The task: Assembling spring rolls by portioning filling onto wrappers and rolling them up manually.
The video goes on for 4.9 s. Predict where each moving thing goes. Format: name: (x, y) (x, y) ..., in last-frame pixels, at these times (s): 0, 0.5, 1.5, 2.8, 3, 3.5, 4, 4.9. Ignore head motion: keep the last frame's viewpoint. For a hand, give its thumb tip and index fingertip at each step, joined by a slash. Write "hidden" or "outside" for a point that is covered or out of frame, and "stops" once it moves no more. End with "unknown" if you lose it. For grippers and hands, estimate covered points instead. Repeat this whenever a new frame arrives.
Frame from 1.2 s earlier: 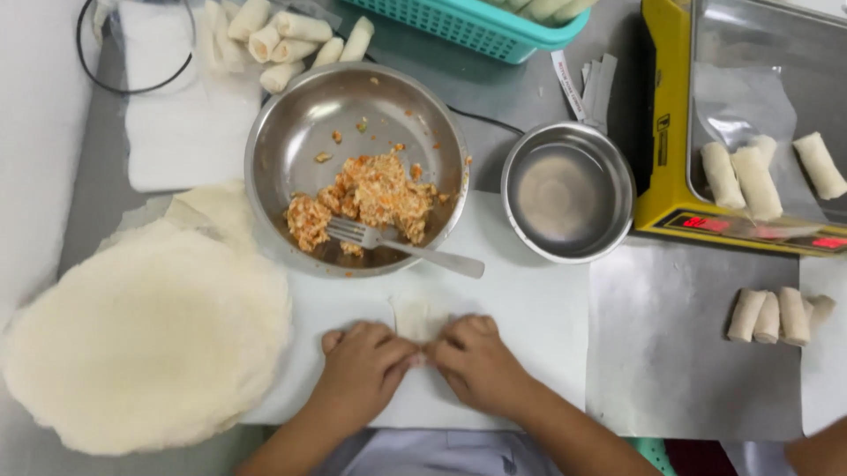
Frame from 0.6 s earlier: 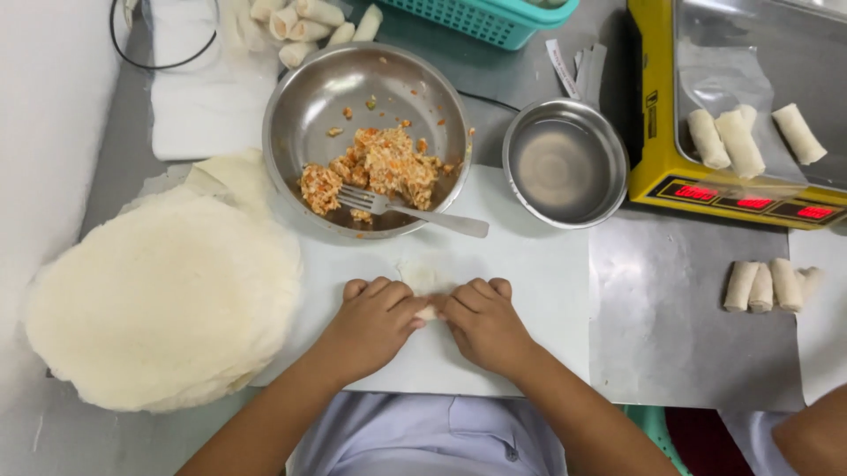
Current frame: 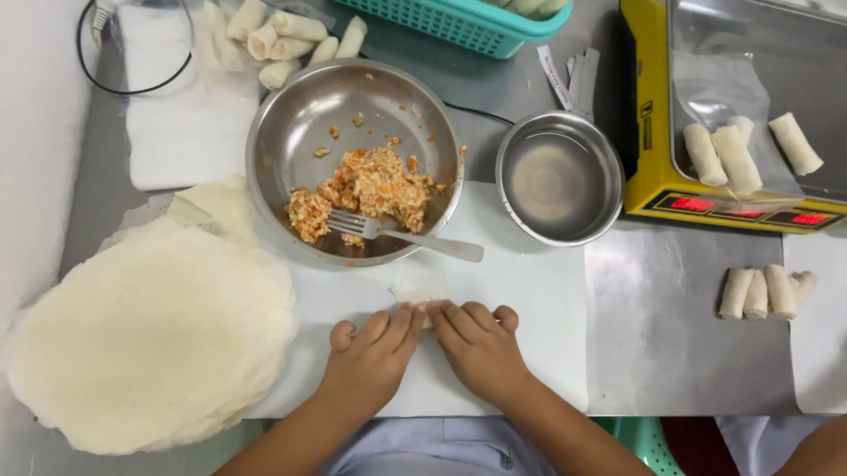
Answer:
spring roll in a pale wrapper: (425, 315) (426, 312) (425, 293) (422, 292) (424, 294) (466, 328) (421, 348) (432, 355)
left hand: (394, 338)/(418, 308) (414, 325)/(417, 297) (407, 303)/(416, 277) (399, 347)/(390, 309) (392, 346)/(388, 313) (402, 356)/(406, 328) (419, 360)/(427, 328) (428, 358)/(442, 334)
right hand: (443, 321)/(433, 310) (437, 319)/(431, 299) (431, 302)/(430, 279) (429, 342)/(429, 291) (418, 311)/(415, 275) (477, 322)/(444, 308) (446, 382)/(452, 309) (514, 408)/(472, 355)

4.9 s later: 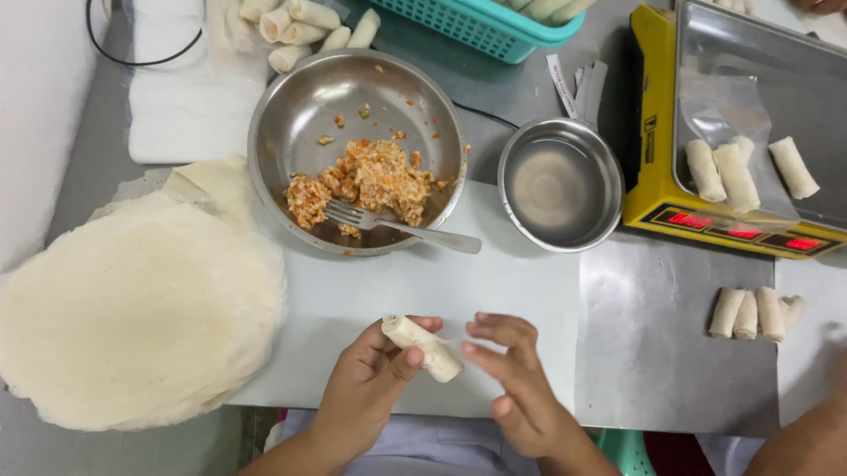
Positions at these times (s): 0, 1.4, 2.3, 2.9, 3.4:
spring roll in a pale wrapper: (422, 348) (426, 405) (435, 382) (500, 338) (810, 160)
left hand: (417, 350)/(433, 327) (421, 426)/(423, 390) (430, 395)/(430, 366) (432, 393)/(417, 340) (400, 361)/(400, 338)
right hand: (502, 404)/(463, 349) (432, 411)/(431, 376) (451, 399)/(447, 397) (499, 351)/(504, 318) (792, 169)/(824, 160)

